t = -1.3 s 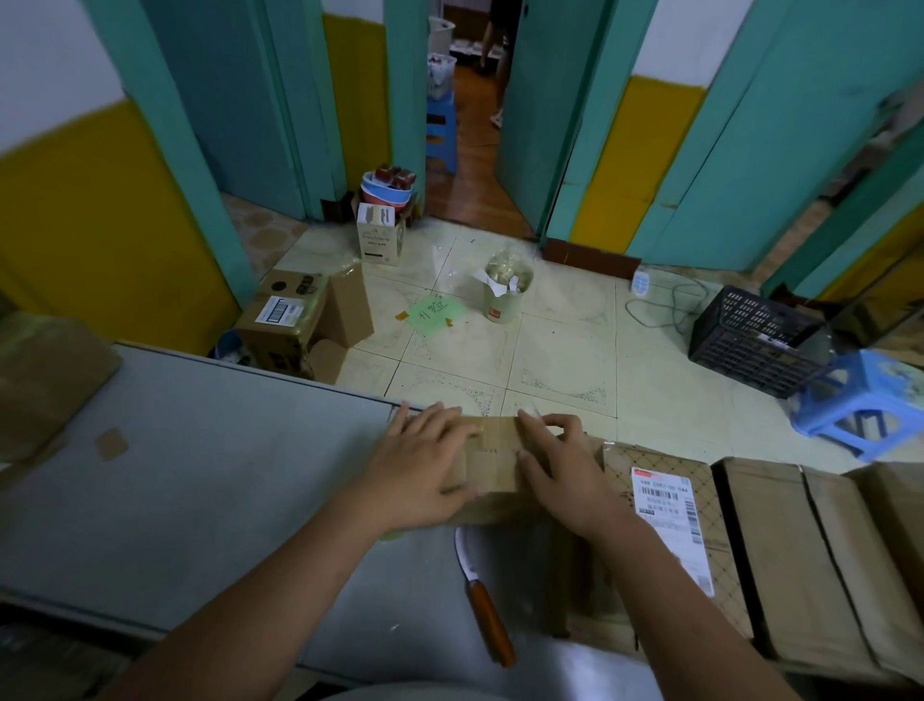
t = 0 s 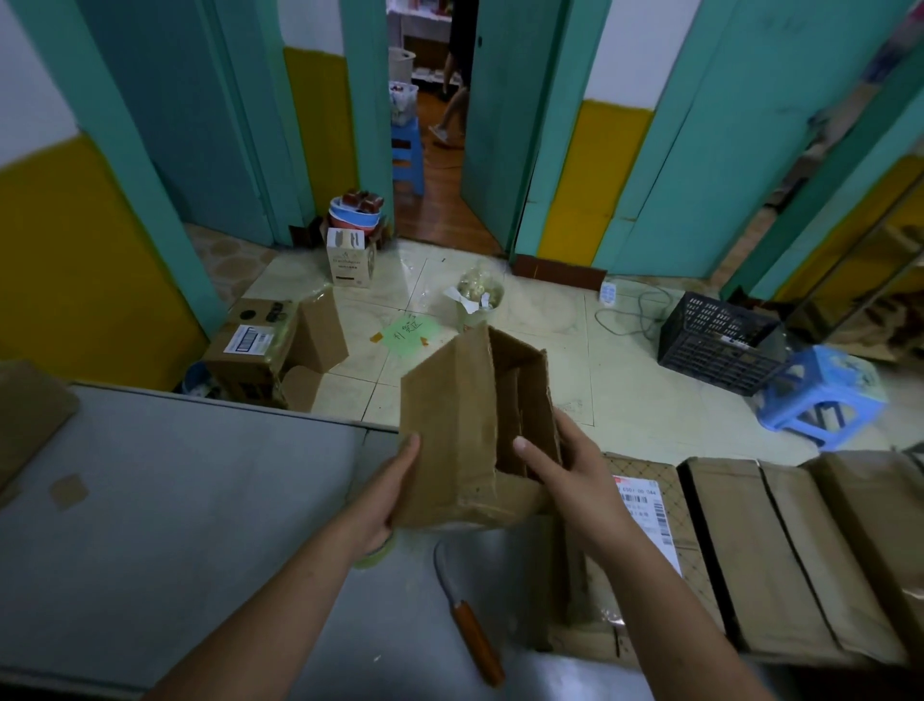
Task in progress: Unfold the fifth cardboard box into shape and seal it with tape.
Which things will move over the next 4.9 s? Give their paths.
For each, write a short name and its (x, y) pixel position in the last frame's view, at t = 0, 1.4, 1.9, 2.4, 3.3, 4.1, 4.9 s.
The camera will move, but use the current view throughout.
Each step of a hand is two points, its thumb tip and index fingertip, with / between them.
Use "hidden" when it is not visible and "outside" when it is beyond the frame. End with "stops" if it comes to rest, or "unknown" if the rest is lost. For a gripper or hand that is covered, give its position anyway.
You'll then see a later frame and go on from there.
small plain cardboard box: (476, 426) (470, 492) (467, 498) (462, 500) (464, 498) (469, 500) (475, 501)
yellow-green tape roll: (374, 551) (374, 551) (374, 551) (374, 551) (374, 551) hidden (356, 532)
left hand: (420, 433)/(437, 445) (465, 496)/(451, 440) (447, 527)/(436, 413) (463, 496)/(437, 414) (471, 505)/(462, 447) (411, 492)/(412, 462) (357, 568)/(373, 555)
right hand: (518, 438)/(526, 408) (490, 534)/(507, 464) (485, 518)/(491, 415) (475, 480)/(483, 426) (479, 497)/(483, 441) (489, 533)/(480, 518) (445, 638)/(447, 612)

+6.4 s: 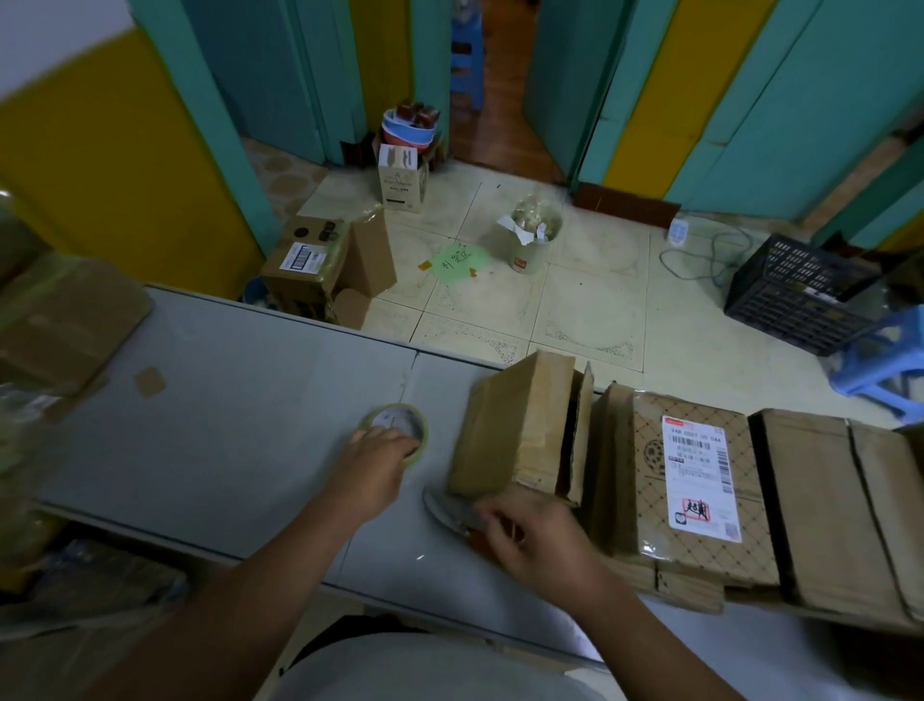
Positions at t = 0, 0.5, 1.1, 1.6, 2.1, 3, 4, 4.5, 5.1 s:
small plain cardboard box: (525, 431) (536, 423) (529, 432) (541, 441) (538, 441) (544, 469) stops
yellow-green tape roll: (394, 434) (393, 432) (393, 432) (393, 432) (393, 428) (487, 364) (491, 389) (493, 415) (489, 401)
left hand: (395, 474)/(410, 458) (502, 416)/(484, 414) (503, 428)/(518, 446) (481, 440)/(485, 424) (397, 491)/(396, 474) (494, 404)/(500, 408) (502, 441)/(498, 440) (508, 475)/(519, 426) (507, 442)/(505, 435)
right hand: (489, 515)/(478, 514) (536, 433)/(577, 373) (515, 462)/(530, 395) (534, 462)/(536, 416) (537, 451)/(529, 394) (508, 394)/(516, 363) (500, 437)/(515, 359) (520, 415)/(513, 375) (511, 427)/(525, 406)

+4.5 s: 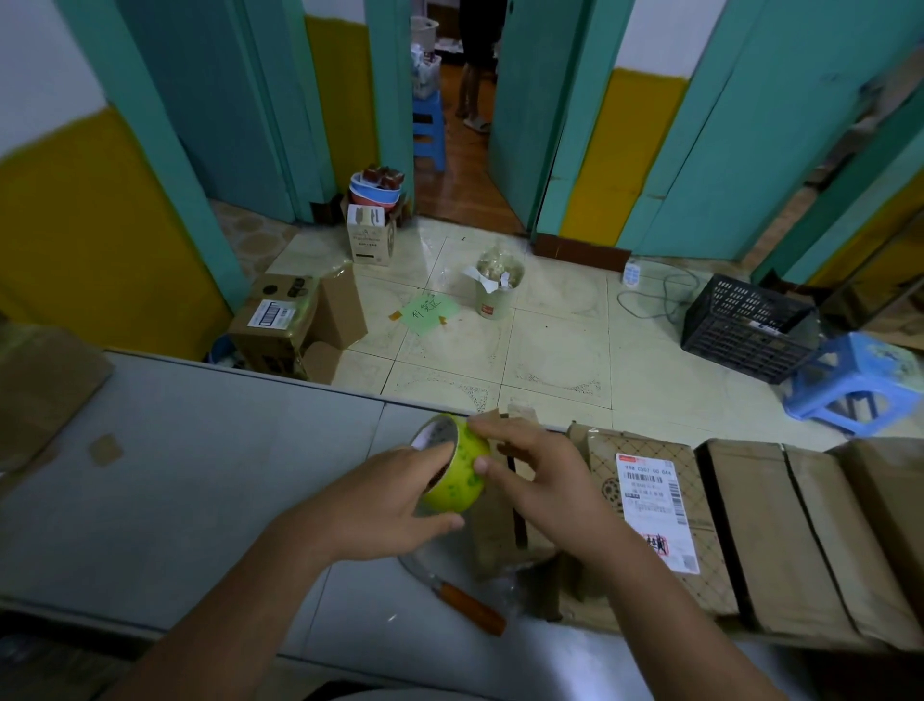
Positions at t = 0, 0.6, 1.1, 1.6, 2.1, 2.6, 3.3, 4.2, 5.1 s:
yellow-green tape roll: (449, 463) (443, 450) (447, 446) (448, 444) (466, 446) (463, 461) (479, 483) (461, 475) (472, 488)
left hand: (469, 521)/(477, 472) (466, 489)/(465, 482) (471, 487)/(469, 479) (475, 484)/(473, 478) (494, 485)/(488, 477) (485, 492)/(491, 490) (494, 504)/(494, 503) (484, 500)/(486, 500) (482, 489)/(487, 498)
right hand: (478, 460)/(469, 423) (468, 473)/(480, 452) (468, 468)/(479, 435) (473, 469)/(485, 447) (488, 471)/(497, 440) (497, 446)/(499, 451) (509, 451)/(510, 463) (494, 471)/(510, 432) (500, 456)/(501, 451)

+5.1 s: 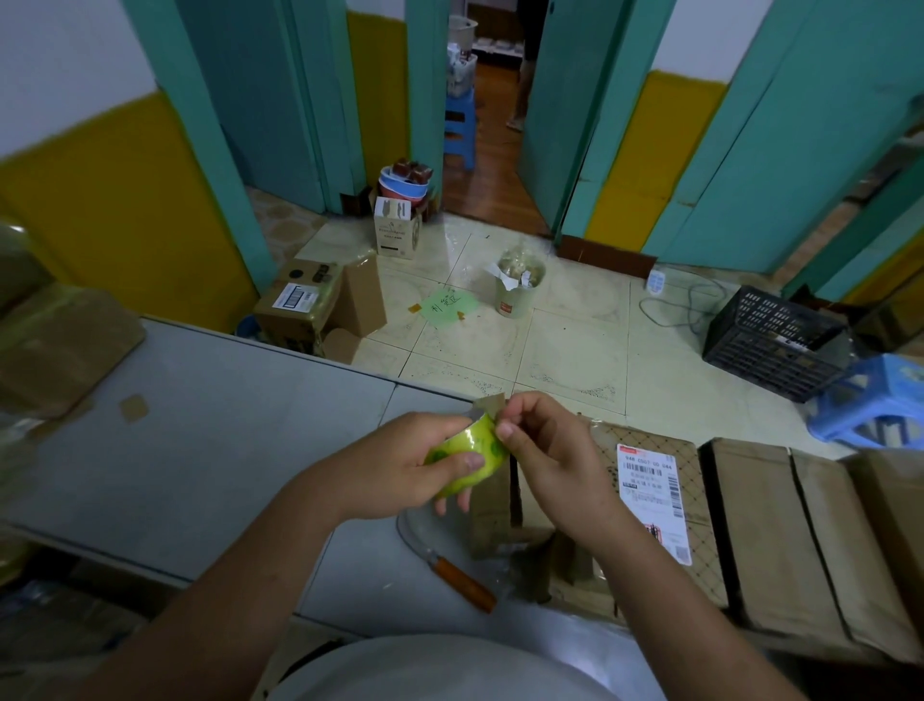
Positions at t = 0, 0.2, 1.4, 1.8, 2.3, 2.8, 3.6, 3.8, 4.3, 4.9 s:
yellow-green tape roll: (466, 451) (466, 454) (451, 436) (454, 438) (456, 438) (454, 432) (452, 425) (458, 428) (464, 424) (446, 428)
left hand: (478, 457)/(482, 467) (476, 450)/(479, 463) (481, 433)/(455, 455) (478, 425)/(459, 446) (487, 429)/(466, 448) (460, 408)/(459, 431) (470, 401)/(466, 426) (479, 409)/(472, 427) (473, 403)/(465, 412) (484, 417)/(435, 436)
right hand: (499, 429)/(499, 424) (500, 430)/(504, 431) (509, 425)/(521, 413) (500, 425)/(509, 399) (491, 425)/(490, 422) (513, 413)/(513, 415) (527, 413)/(525, 415) (529, 405)/(529, 406) (512, 407)/(548, 396) (520, 413)/(541, 404)

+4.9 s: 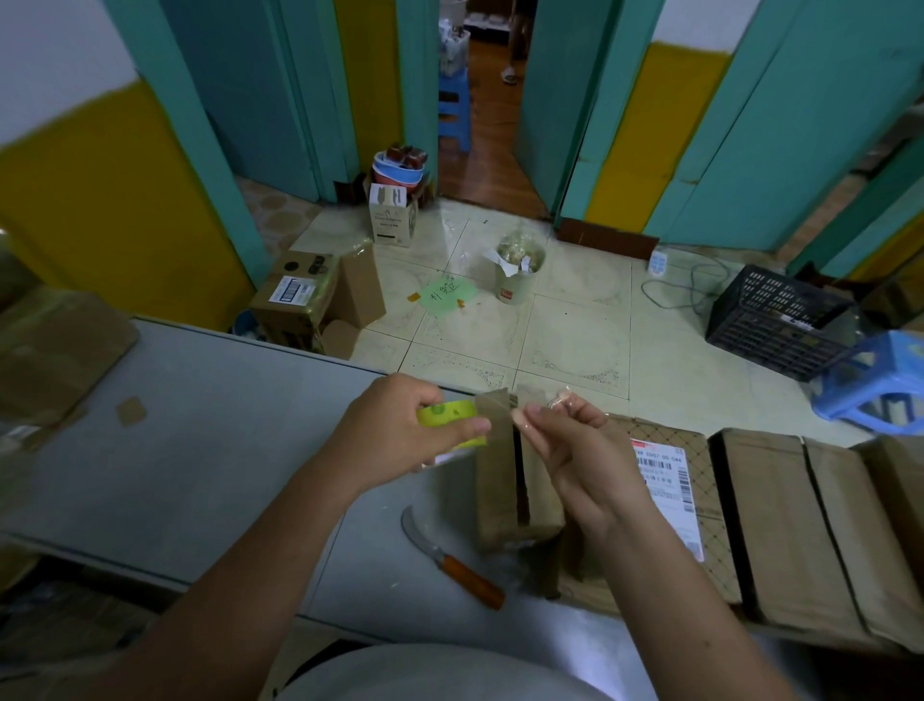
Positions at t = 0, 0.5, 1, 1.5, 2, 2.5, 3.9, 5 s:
small plain cardboard box: (517, 473) (517, 473) (517, 473) (517, 473) (517, 473) (509, 443) (437, 410) (433, 391)
yellow-green tape roll: (449, 431) (436, 441) (435, 456) (427, 451) (418, 427) (425, 420) (371, 483) (364, 453)
left hand: (488, 419)/(437, 439) (456, 424)/(433, 446) (465, 439)/(423, 471) (455, 436)/(410, 464) (467, 440)/(475, 374) (469, 446)/(488, 416) (420, 463)/(417, 451) (417, 446)/(423, 380)
right hand: (525, 413)/(547, 402) (546, 415)/(562, 407) (582, 403)/(577, 400) (592, 405)/(590, 405) (556, 480)/(552, 482) (533, 530)/(528, 522) (526, 430)/(524, 433) (541, 439)/(536, 441)

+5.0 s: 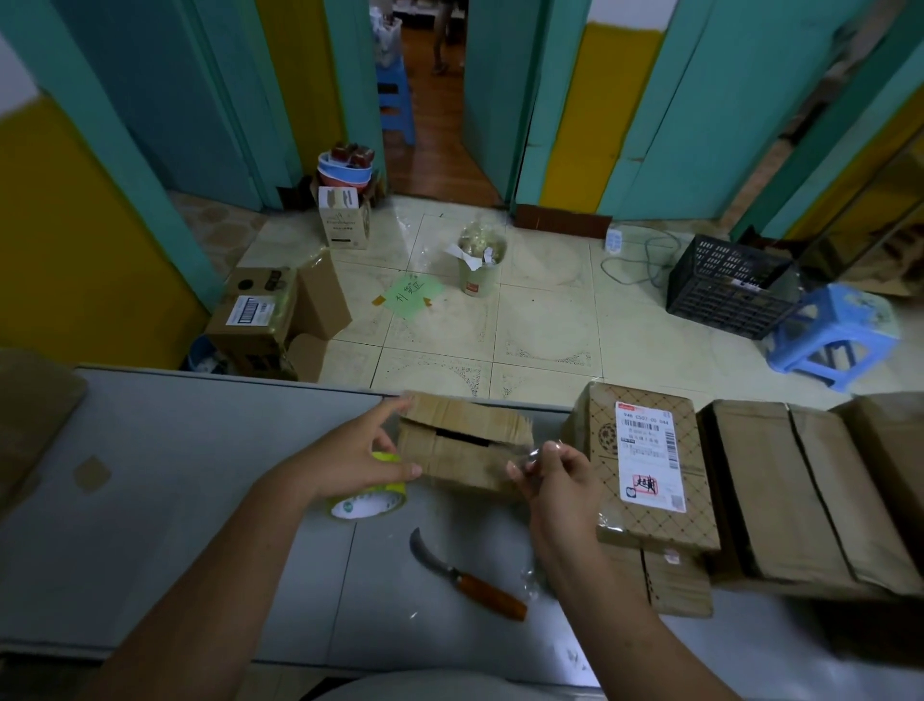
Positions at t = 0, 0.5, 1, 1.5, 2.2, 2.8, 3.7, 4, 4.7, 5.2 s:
small plain cardboard box: (463, 444) (463, 436) (456, 436) (458, 438) (455, 437) (449, 427) (454, 447) (459, 441) (462, 444) (490, 436)
yellow-green tape roll: (367, 489) (365, 463) (353, 449) (363, 443) (363, 438) (362, 428) (352, 478) (305, 479) (311, 440) (368, 379)
left hand: (423, 473)/(417, 402) (427, 457)/(418, 415) (408, 444)/(418, 421) (419, 437)/(415, 426) (420, 437)/(406, 429) (419, 429)/(406, 425) (390, 462)/(385, 452) (358, 454)/(364, 438) (384, 400)/(395, 377) (425, 331)/(445, 292)
right hand: (546, 446)/(541, 449) (544, 449)/(539, 450) (538, 450)/(536, 452) (544, 454)/(541, 454) (534, 451)/(524, 451) (479, 434)/(505, 394) (470, 484)/(453, 405) (475, 473)/(460, 394) (457, 487)/(448, 390) (407, 474)/(393, 424)

